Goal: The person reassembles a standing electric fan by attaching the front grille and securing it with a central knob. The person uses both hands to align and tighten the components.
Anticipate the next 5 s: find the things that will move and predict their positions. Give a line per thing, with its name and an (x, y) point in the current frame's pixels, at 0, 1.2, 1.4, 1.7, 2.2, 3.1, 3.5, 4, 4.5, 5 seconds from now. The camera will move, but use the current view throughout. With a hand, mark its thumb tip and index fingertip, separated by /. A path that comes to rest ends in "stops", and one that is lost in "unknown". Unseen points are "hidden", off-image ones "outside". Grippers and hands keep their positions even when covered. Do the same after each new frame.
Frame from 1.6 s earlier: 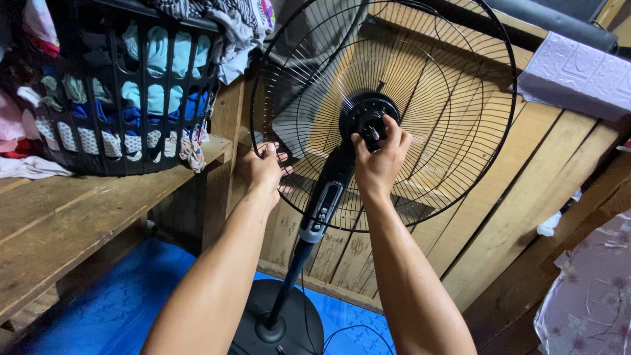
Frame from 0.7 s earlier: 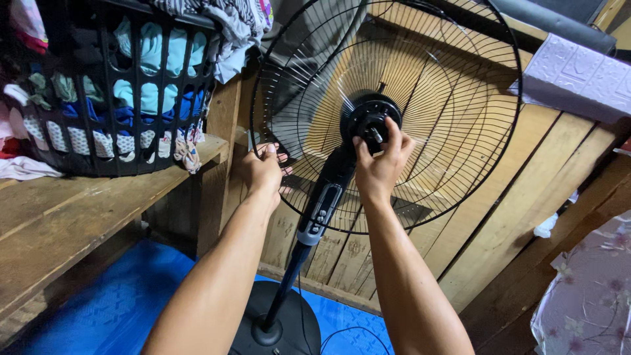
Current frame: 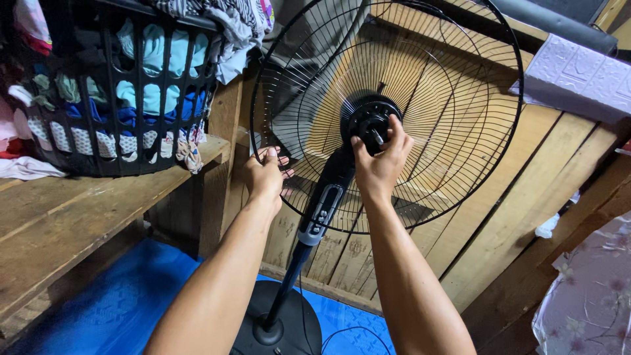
black plastic locking knob: (374, 132) (375, 136) (374, 135) (373, 140) (384, 150) (376, 148) (378, 149) (381, 148) (377, 141) (374, 138)
right hand: (356, 139)/(393, 116) (358, 142)/(391, 120) (353, 142)/(394, 120) (362, 148)/(389, 119) (370, 162)/(403, 131) (356, 157)/(388, 130) (358, 158)/(393, 130) (367, 156)/(403, 133) (358, 150)/(396, 125) (352, 144)/(391, 122)

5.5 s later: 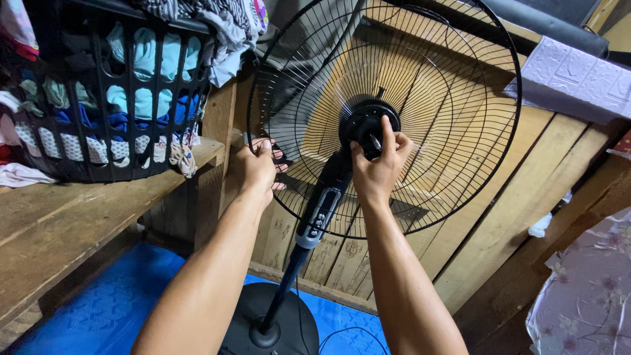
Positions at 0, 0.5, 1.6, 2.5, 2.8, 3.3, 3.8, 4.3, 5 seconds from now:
right hand: (354, 145)/(388, 117) (351, 143)/(386, 120) (357, 142)/(385, 114) (356, 142)/(390, 109) (352, 137)/(381, 118) (352, 131)/(387, 136) (353, 140)/(377, 115) (351, 133)/(390, 118) (352, 138)/(390, 120)

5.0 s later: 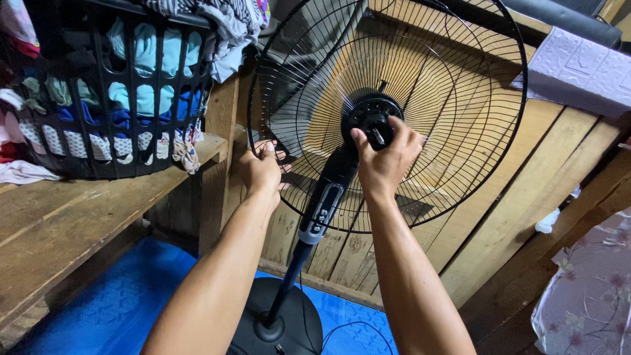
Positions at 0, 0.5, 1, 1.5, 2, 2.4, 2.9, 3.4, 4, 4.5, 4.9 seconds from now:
right hand: (355, 136)/(394, 117) (358, 139)/(390, 112) (361, 142)/(384, 111) (360, 139)/(382, 106) (357, 139)/(385, 108) (355, 133)/(389, 112) (355, 134)/(386, 111) stops

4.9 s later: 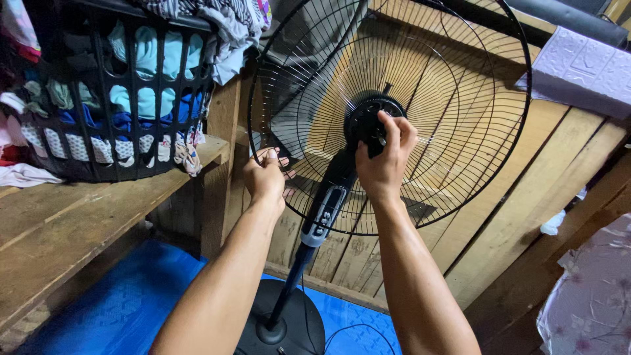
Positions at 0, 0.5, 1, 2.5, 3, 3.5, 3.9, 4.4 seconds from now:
right hand: (364, 143)/(386, 112) (356, 138)/(388, 113) (362, 142)/(381, 108) (360, 134)/(398, 104) (358, 129)/(408, 101) (357, 136)/(394, 108) (358, 146)/(377, 113) (364, 143)/(377, 113)

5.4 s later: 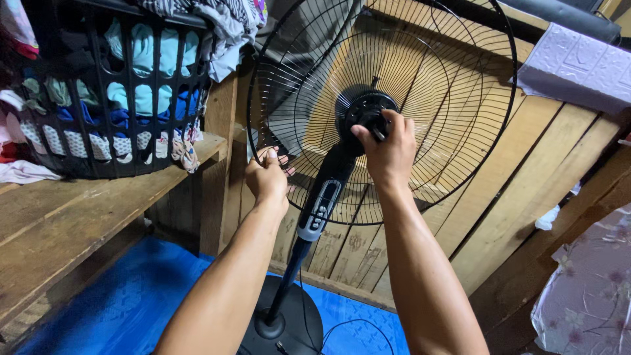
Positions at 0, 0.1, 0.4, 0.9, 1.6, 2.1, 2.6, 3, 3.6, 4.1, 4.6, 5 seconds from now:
right hand: (355, 133)/(383, 112) (355, 137)/(385, 107) (353, 136)/(386, 108) (354, 143)/(390, 112) (355, 136)/(386, 116) (355, 142)/(386, 113) (357, 147)/(388, 114) (354, 138)/(394, 119) (356, 144)/(388, 115) (358, 142)/(389, 118) (359, 140)/(388, 124) (358, 137)/(389, 124)

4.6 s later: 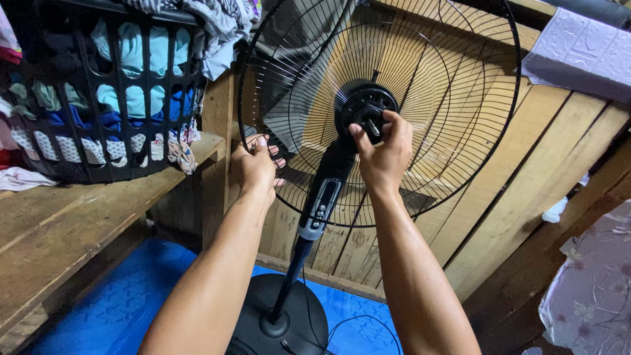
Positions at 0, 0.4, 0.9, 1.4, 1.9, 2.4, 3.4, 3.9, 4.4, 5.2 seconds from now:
right hand: (355, 130)/(385, 112) (354, 127)/(386, 112) (352, 131)/(380, 99) (349, 128)/(386, 109) (353, 133)/(376, 99) (351, 132)/(379, 99) (351, 128)/(383, 106) stops

